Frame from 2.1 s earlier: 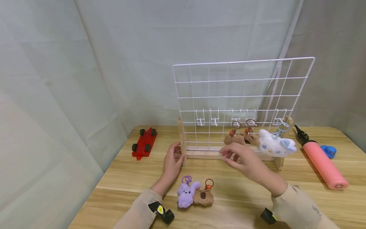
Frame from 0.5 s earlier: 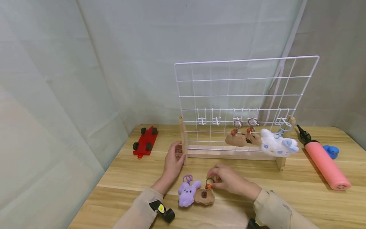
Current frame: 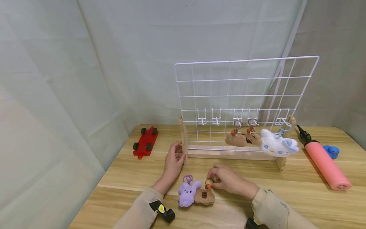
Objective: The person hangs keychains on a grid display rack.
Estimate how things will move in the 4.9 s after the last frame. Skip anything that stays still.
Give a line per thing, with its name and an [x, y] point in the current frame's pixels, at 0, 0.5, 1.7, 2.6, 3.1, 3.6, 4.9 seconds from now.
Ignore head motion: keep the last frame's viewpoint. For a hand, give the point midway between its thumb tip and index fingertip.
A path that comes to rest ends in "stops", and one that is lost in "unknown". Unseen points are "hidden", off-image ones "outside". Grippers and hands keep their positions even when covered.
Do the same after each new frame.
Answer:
brown capybara plush keychain: [205, 196] [205, 196] [210, 195] [220, 165] [219, 151] [217, 143] [216, 141]
right hand: [204, 183] [205, 184] [210, 176] [215, 148] [216, 133] [214, 125] [213, 124]

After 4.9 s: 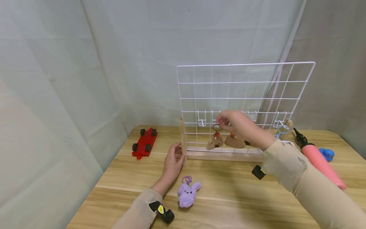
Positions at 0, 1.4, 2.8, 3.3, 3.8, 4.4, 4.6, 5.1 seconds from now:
right hand: [212, 125] [204, 156] [179, 180] stops

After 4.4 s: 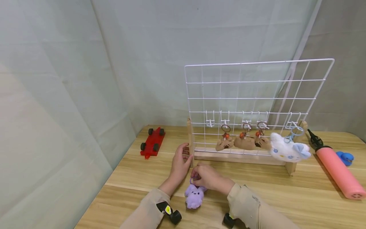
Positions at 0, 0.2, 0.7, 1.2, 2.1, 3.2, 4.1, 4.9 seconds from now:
purple plush keychain: [194, 196] [194, 196] [194, 196] [195, 195] [198, 191] [207, 160] [210, 143] [213, 141]
right hand: [186, 182] [187, 181] [187, 180] [190, 180] [194, 171] [202, 144] [203, 128] [205, 125]

